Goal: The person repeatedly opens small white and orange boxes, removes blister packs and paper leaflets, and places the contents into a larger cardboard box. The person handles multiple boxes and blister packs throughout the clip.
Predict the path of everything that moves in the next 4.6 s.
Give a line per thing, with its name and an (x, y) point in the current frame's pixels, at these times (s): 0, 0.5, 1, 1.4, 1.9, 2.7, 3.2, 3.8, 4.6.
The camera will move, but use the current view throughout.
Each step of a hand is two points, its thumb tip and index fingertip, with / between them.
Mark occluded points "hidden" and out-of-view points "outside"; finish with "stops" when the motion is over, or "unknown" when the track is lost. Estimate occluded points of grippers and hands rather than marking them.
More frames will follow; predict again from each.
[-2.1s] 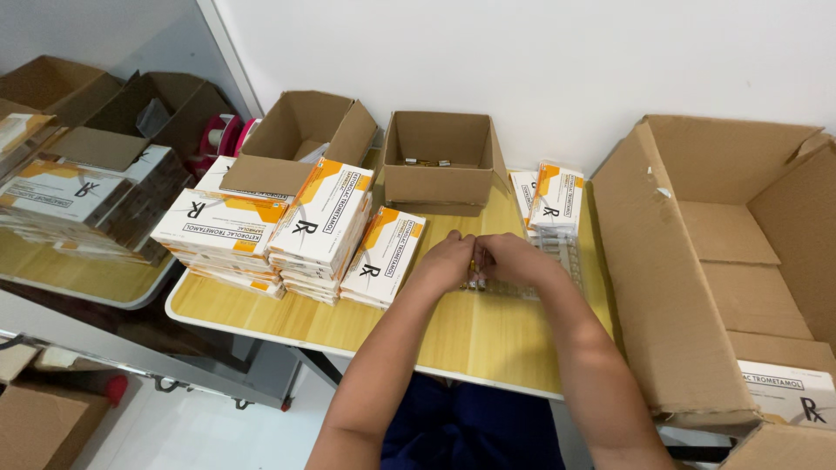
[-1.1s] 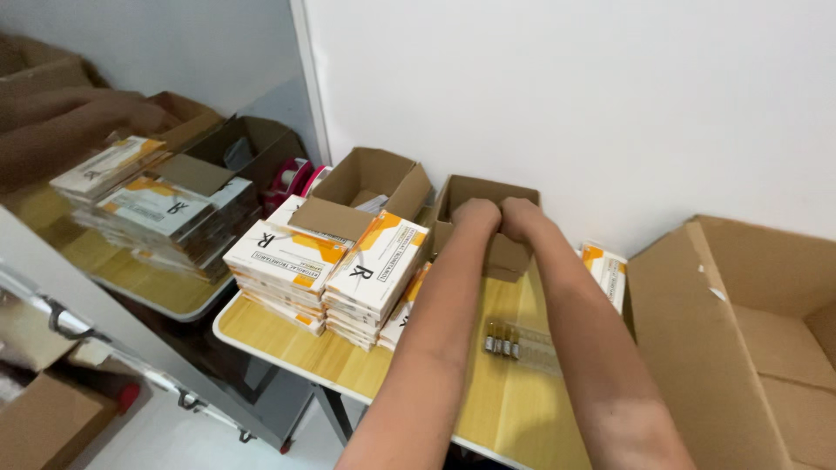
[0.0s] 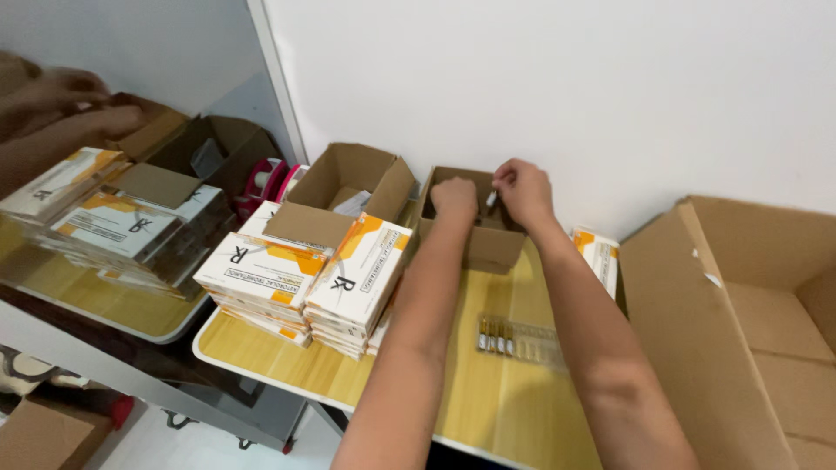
amber glass ampoule: (492, 197) (525, 324) (512, 338) hidden hidden (507, 337) stops
amber glass ampoule: hidden (516, 280) (505, 302) (516, 296) (517, 339) stops
left hand: (466, 200)/(464, 197) (518, 260)/(521, 270) (506, 286)/(508, 292) (511, 291)/(512, 295) (525, 315)/(521, 312) (494, 186)/(491, 183) (471, 208)/(460, 207) (471, 215)/(465, 215) (532, 214)/(532, 207)
right hand: (497, 185)/(498, 180) (533, 320)/(534, 316) (517, 350)/(523, 331) (534, 305)/(536, 299) (531, 337)/(531, 332) (525, 225)/(533, 220) (473, 213)/(477, 211) (481, 190)/(482, 188) (538, 346)/(533, 342)

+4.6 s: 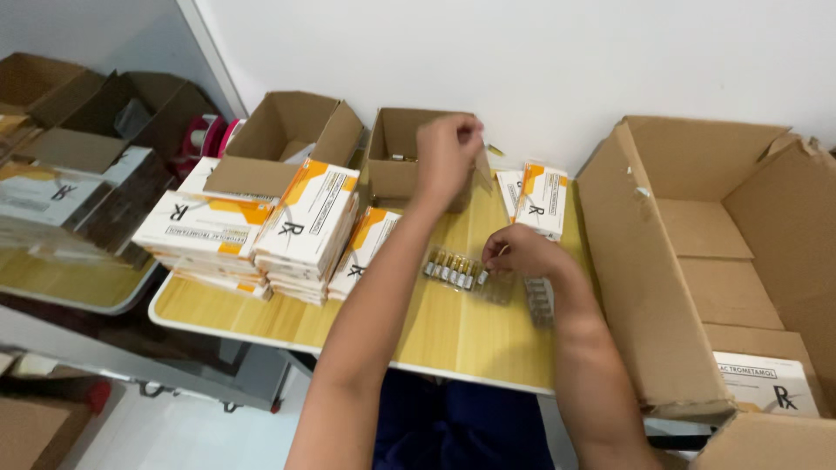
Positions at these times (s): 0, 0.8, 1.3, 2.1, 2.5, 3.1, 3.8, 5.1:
amber glass ampoule: (485, 274) (467, 284) (467, 272) (467, 272) (467, 272) (467, 272) (467, 272) hidden
amber glass ampoule: (489, 146) (471, 221) (475, 224) (470, 280) (474, 264) (475, 268) (475, 268) hidden
left hand: (475, 135)/(475, 129) (459, 217)/(463, 212) (467, 219)/(470, 213) (467, 228)/(465, 223) (475, 208)/(474, 202) (421, 144)/(408, 142) (416, 140)/(412, 145) (465, 202)/(464, 202)
right hand: (492, 267)/(488, 263) (473, 281)/(473, 277) (481, 225)/(485, 223) (470, 285)/(475, 273) (477, 261)/(474, 256) (432, 147)/(438, 145) (429, 148)/(432, 151) (478, 278)/(483, 261)

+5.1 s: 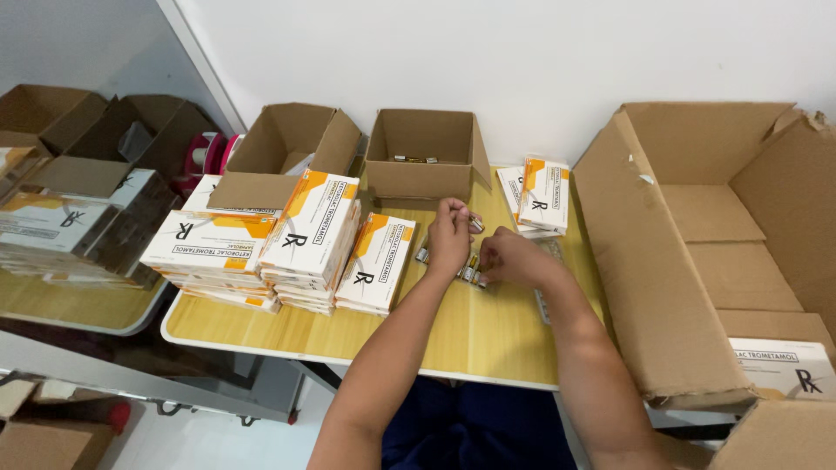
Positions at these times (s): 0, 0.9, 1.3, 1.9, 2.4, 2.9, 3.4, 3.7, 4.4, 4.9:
clear plastic ampoule tray: (465, 268) (473, 273) (471, 275) (474, 275) (449, 256) (435, 247) (431, 240) (434, 247) (474, 274) (474, 274)
folded paper leaflet: hidden hidden hidden hidden hidden (310, 162) (315, 160) (298, 94) (517, 215) (505, 210)
amber glass ampoule: (474, 223) (493, 281) (485, 281) (486, 282) hidden hidden hidden hidden hidden hidden
left hand: (465, 208)/(464, 208) (480, 258)/(474, 240) (475, 255)/(468, 243) (476, 251)/(471, 241) (299, 116)/(289, 116) (301, 186)/(297, 179) (301, 177)/(298, 167) (286, 103)/(279, 67) (494, 225)/(487, 207) (485, 223)/(473, 213)
right hand: (483, 283)/(487, 266) (496, 283)/(493, 273) (492, 280)/(490, 274) (494, 277)/(493, 275) (465, 242)/(468, 235) (441, 244)/(446, 240) (439, 244)/(444, 241) (447, 250)/(450, 246) (537, 200)/(533, 195) (516, 207)/(520, 185)

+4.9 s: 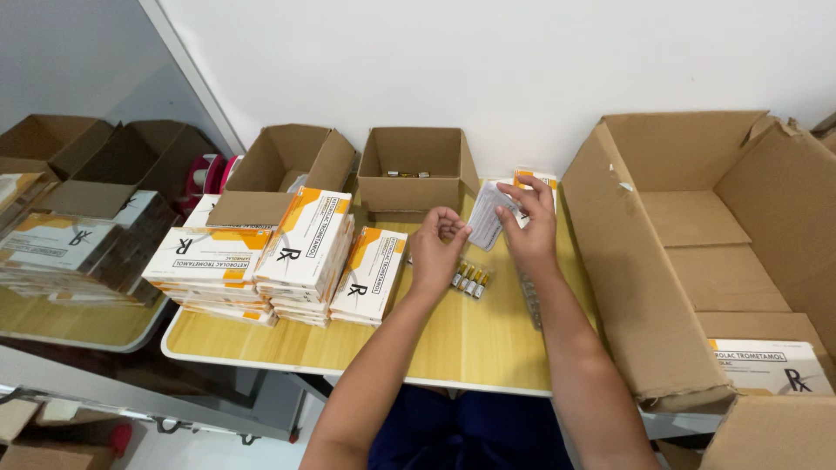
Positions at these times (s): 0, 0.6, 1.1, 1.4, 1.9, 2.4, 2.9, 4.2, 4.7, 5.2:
clear plastic ampoule tray: (461, 277) (461, 277) (461, 277) (461, 277) (456, 266) (492, 229) (507, 235) (526, 225) (568, 213) (544, 217)
folded paper leaflet: (489, 214) (484, 217) (474, 212) (427, 210) (437, 209) (434, 213) (469, 227) (497, 196) (547, 177) (519, 183)
white and orange medicine carton: (537, 187) (537, 187) (537, 187) (537, 187) (537, 187) (537, 187) (537, 187) (537, 187) (500, 239) (452, 308)
left hand: (470, 228)/(457, 219) (470, 230)/(457, 224) (451, 218)/(456, 208) (414, 213)/(423, 202) (400, 204)/(427, 205) (400, 210)/(417, 208) (455, 220)/(460, 221) (449, 206)/(457, 212) (555, 206)/(534, 183) (455, 361)/(444, 296)
right hand: (499, 211)/(501, 189) (490, 217)/(482, 203) (470, 233)/(467, 228) (445, 271)/(455, 256) (464, 289)/(458, 254) (502, 255)/(504, 219) (497, 254)/(494, 207) (508, 234)/(516, 197) (547, 210)/(567, 182) (521, 218)/(539, 189)

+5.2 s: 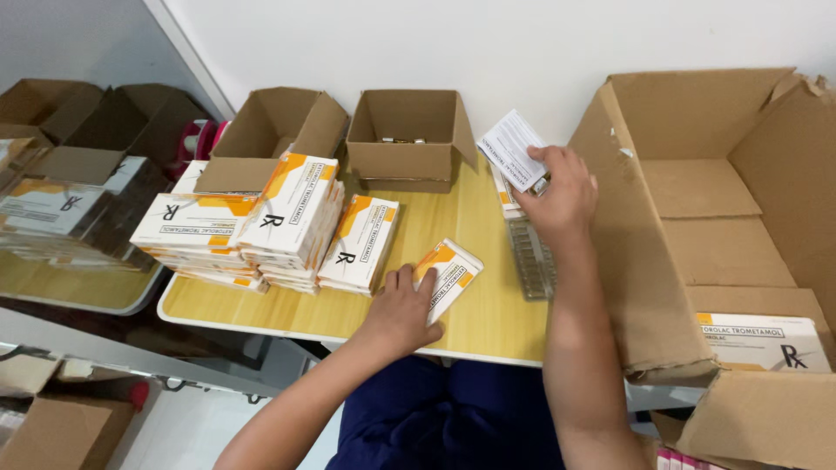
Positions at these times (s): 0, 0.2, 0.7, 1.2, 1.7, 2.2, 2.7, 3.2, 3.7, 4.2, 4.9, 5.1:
clear plastic ampoule tray: (537, 185) (522, 203) (517, 218) (515, 218) (533, 217) (536, 216) (533, 226) hidden hidden hidden hidden hidden
folded paper leaflet: (512, 149) (490, 180) (485, 207) (482, 207) (500, 204) (501, 211) (511, 223) hidden hidden hidden hidden hidden
white and orange medicine carton: (441, 278) (445, 279) (430, 269) (444, 277) (440, 251) (419, 182) (446, 218) (502, 213) (464, 205) (454, 204) stops
left hand: (443, 331)/(433, 266) (464, 315)/(448, 257) (473, 285)/(485, 264) (474, 277)/(487, 256) (484, 262)/(499, 243) (446, 227)/(501, 191) (474, 253)/(501, 202) (526, 247)/(515, 196) (501, 217)/(446, 182) (491, 210)/(447, 183) (500, 213)/(443, 182) (500, 214)/(444, 183)
right hand: (513, 186)/(533, 155) (499, 210)/(508, 177) (502, 236)/(502, 202) (508, 237)/(496, 203) (526, 237)/(516, 198) (524, 234)/(516, 200) (514, 255)/(508, 204) (549, 168)/(524, 150) (489, 188)/(490, 186) (476, 202)/(480, 194) (479, 194)/(479, 185) (480, 190)/(479, 184)

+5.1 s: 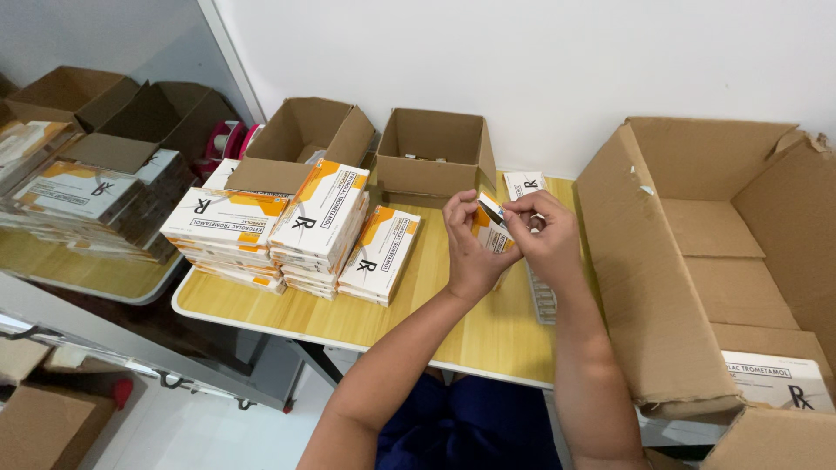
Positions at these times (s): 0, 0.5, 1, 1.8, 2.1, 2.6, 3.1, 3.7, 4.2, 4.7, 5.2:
white and orange medicine carton: (491, 225) (491, 227) (490, 228) (485, 228) (496, 216) (386, 249) stops
stack of clear plastic trays: (543, 292) (543, 292) (543, 292) (543, 292) (543, 292) (543, 292) (543, 292) (547, 285) (533, 277) (469, 205) (480, 208)
left hand: (524, 238)/(474, 204) (526, 238)/(474, 203) (524, 239)/(473, 204) (510, 241)/(475, 200) (519, 240)/(483, 184) (411, 239)/(401, 206) (410, 239)/(391, 208) (524, 282)/(509, 271) (520, 257)/(504, 244) (449, 215)/(447, 191) (461, 218)/(450, 196)
right hand: (508, 214)/(508, 209) (507, 219)/(503, 215) (503, 221)/(503, 215) (489, 227)/(494, 215) (506, 210)/(507, 196) (494, 211)/(503, 193) (552, 201)/(556, 195) (544, 253)/(556, 232) (542, 235)/(543, 223) (465, 240)/(469, 227) (477, 234)/(482, 233)

